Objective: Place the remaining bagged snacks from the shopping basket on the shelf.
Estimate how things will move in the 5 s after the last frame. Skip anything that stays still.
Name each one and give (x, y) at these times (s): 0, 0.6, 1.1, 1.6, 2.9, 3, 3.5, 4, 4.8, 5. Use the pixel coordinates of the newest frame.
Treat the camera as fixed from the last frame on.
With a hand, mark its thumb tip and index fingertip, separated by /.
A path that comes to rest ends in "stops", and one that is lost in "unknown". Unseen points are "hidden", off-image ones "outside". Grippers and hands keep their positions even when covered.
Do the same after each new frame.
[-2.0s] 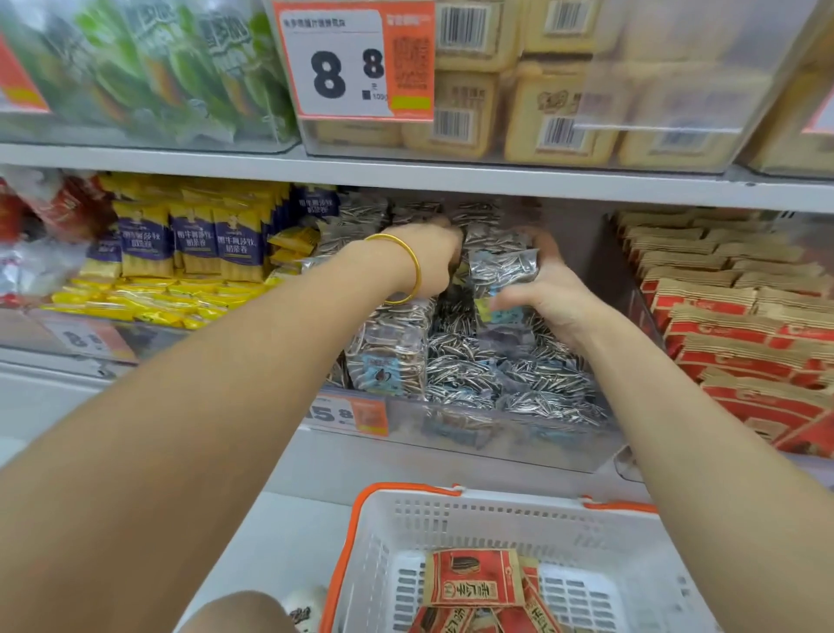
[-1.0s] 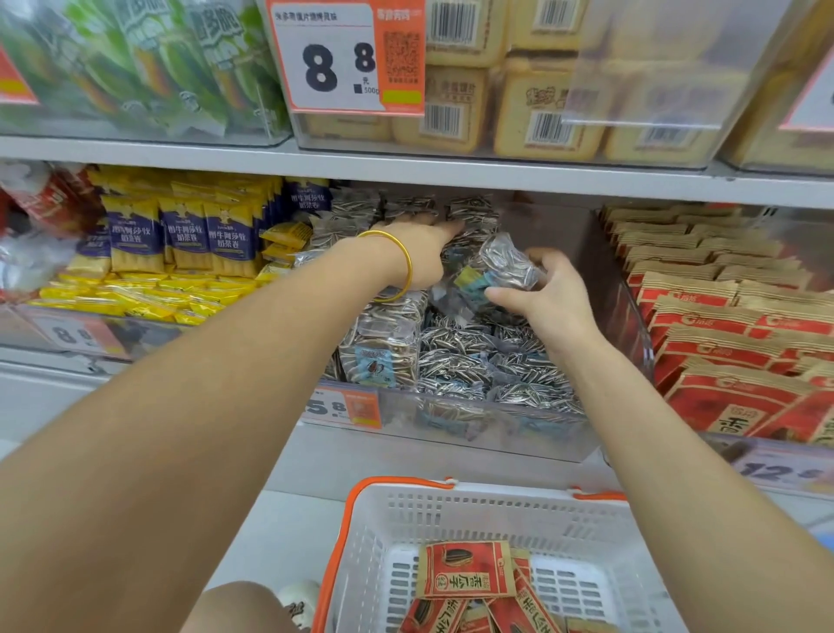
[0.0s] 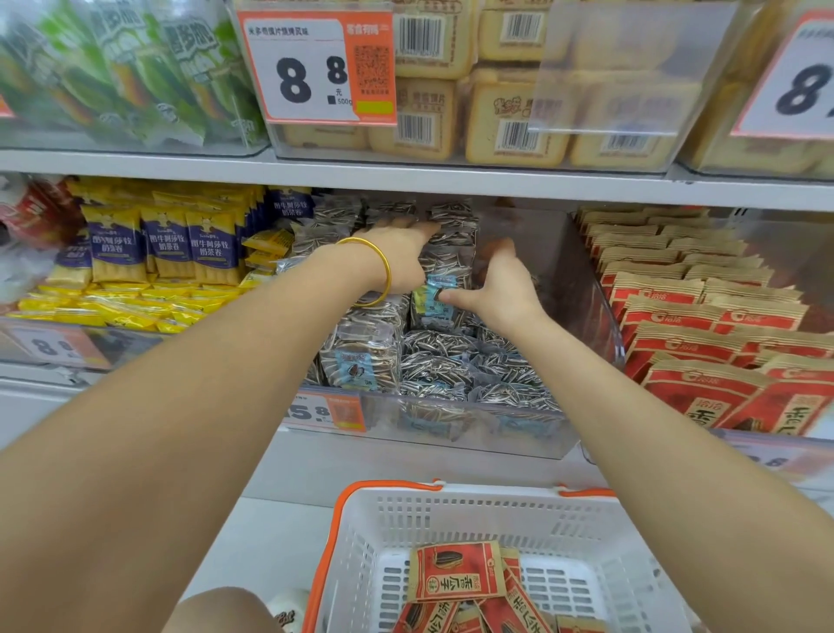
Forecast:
clear bag of sunflower seeds: hidden outside outside outside (549, 495) (548, 443) (495, 282) (448, 308) (439, 308) (449, 310)
left hand: (411, 269)/(436, 216) (493, 408)/(524, 371) unknown
right hand: (437, 293)/(484, 250) (532, 419)/(545, 394) unknown

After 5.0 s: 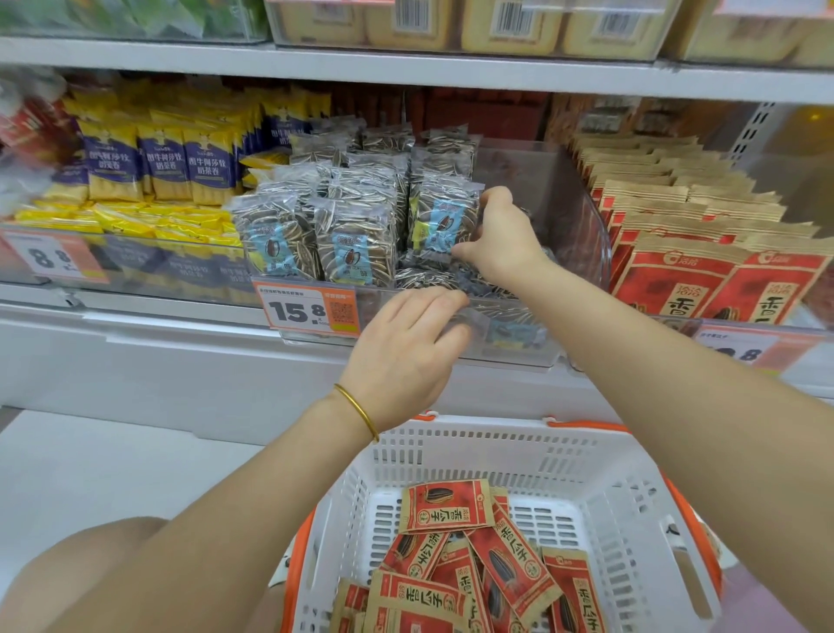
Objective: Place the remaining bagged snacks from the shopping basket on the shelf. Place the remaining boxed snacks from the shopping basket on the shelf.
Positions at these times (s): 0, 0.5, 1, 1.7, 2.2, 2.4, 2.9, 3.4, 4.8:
red and tan seed packets: (446, 505) (446, 505) (446, 505) (446, 505) (446, 505) (446, 505) (467, 506) (484, 511) outside
left hand: (439, 327)/(450, 330) (438, 332)/(450, 332) (436, 331)/(448, 334) (436, 333)/(450, 333) (460, 437)/(467, 430) (467, 476)/(473, 467) (452, 510)/(427, 497) (474, 499)/(443, 499) outside
right hand: (454, 240)/(481, 208) (451, 233)/(479, 189) (439, 219)/(450, 161) (455, 240)/(482, 167) (544, 320)/(531, 296) (539, 484)/(528, 475) (549, 545)/(552, 549) (538, 564)/(540, 561) outside

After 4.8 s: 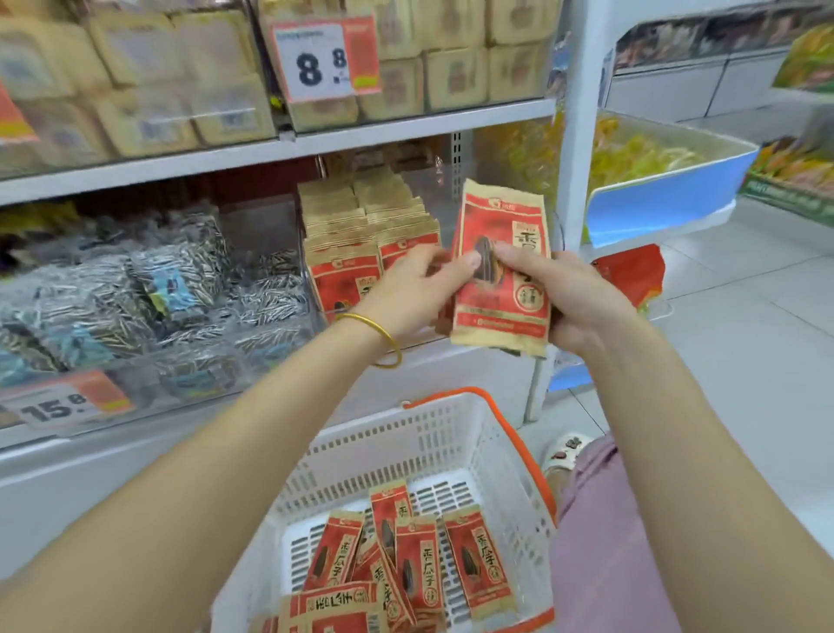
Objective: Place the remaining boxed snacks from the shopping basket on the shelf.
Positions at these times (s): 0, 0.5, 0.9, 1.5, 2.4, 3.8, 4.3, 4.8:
red and tan seed packets: (502, 268) (453, 198) (427, 197) (420, 186) (420, 186) (420, 186) (420, 186) hidden
red and tan seed packets: (478, 561) hidden hidden hidden (481, 559) (444, 428) (492, 233) (434, 194)
left hand: (480, 257)/(470, 265) (412, 198)/(406, 189) (414, 201)/(410, 187) (415, 192)/(407, 181) (356, 501)/(366, 497) (468, 424)/(428, 385) (449, 180)/(447, 213) (415, 209)/(404, 193)
right hand: (490, 252)/(485, 253) (442, 192)/(456, 195) (425, 242)/(438, 213) (441, 219)/(454, 200) (466, 520)/(461, 514) (453, 356)/(455, 335) (487, 236)/(471, 241) (428, 225)/(436, 214)

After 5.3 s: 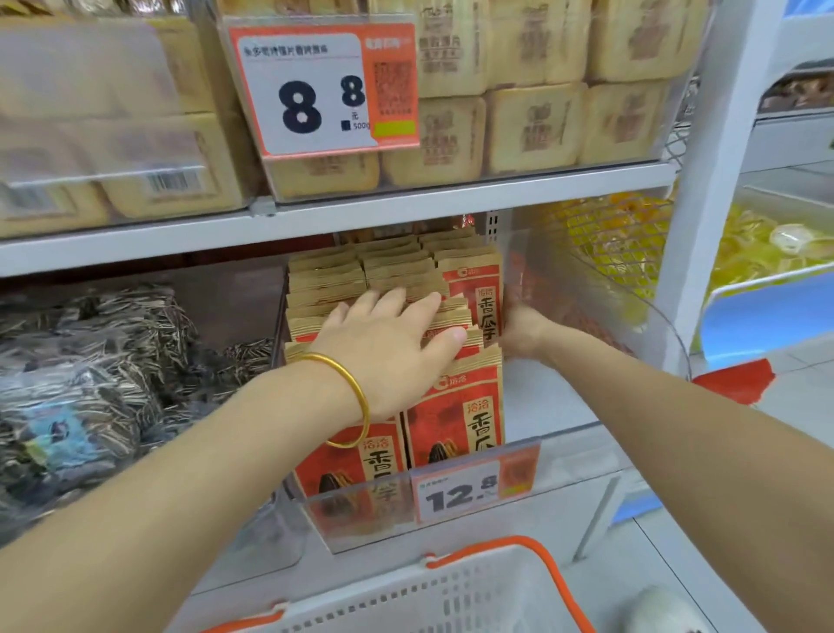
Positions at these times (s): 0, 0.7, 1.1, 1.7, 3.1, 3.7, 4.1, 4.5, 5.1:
red and tan seed packets: (472, 290) hidden hidden hidden (500, 361) hidden hidden hidden hidden
red and tan seed packets: outside outside outside outside outside (497, 297) (490, 320) (490, 323) hidden
left hand: (461, 324)/(444, 285) outside outside outside outside/(536, 610) (471, 328)/(445, 292) (469, 329)/(449, 298) (472, 326)/(449, 300) outside
right hand: (466, 356)/(476, 299) outside outside outside outside (501, 328)/(530, 282) (490, 368)/(501, 304) (492, 379)/(500, 354) outside

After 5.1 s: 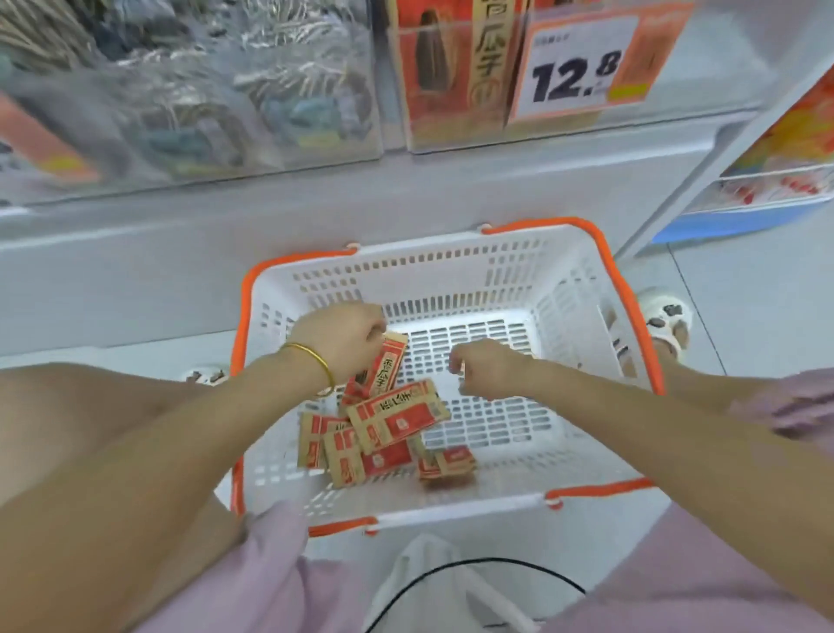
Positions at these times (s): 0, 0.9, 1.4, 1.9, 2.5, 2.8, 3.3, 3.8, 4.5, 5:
red and tan seed packets: (447, 465) (445, 396) (506, 343) (532, 312) outside outside outside outside stops
red and tan seed packets: (371, 453) (371, 453) (371, 453) (371, 453) (371, 453) (371, 453) (371, 453) (371, 453) (360, 434) (448, 369)
left hand: (375, 323)/(381, 329) (388, 378)/(399, 373) (416, 348)/(419, 337) (494, 213)/(504, 234) outside outside outside outside (337, 359)/(342, 350) (398, 391)/(355, 360)
right hand: (464, 383)/(452, 367) (461, 380)/(457, 394) (506, 324)/(492, 332) (536, 281)/(540, 271) outside outside (630, 22)/outside outside (385, 454)/(366, 414) (454, 390)/(455, 384)

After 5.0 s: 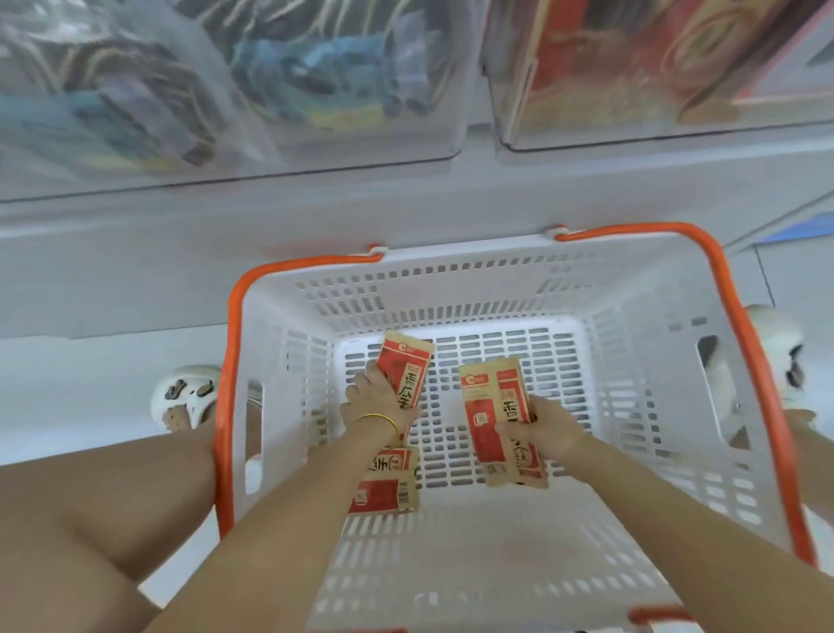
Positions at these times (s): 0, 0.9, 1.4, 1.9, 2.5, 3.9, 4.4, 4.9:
red and tan seed packets: (500, 420) (554, 412) (763, 460) hidden hidden hidden hidden hidden
red and tan seed packet: (384, 480) (384, 480) (384, 480) hidden hidden (419, 488) outside hidden
left hand: (422, 410)/(370, 367) (524, 377)/(524, 345) (713, 448)/(634, 328) unknown
right hand: (495, 425)/(495, 414) (580, 335)/(568, 355) (759, 353)/(686, 320) unknown

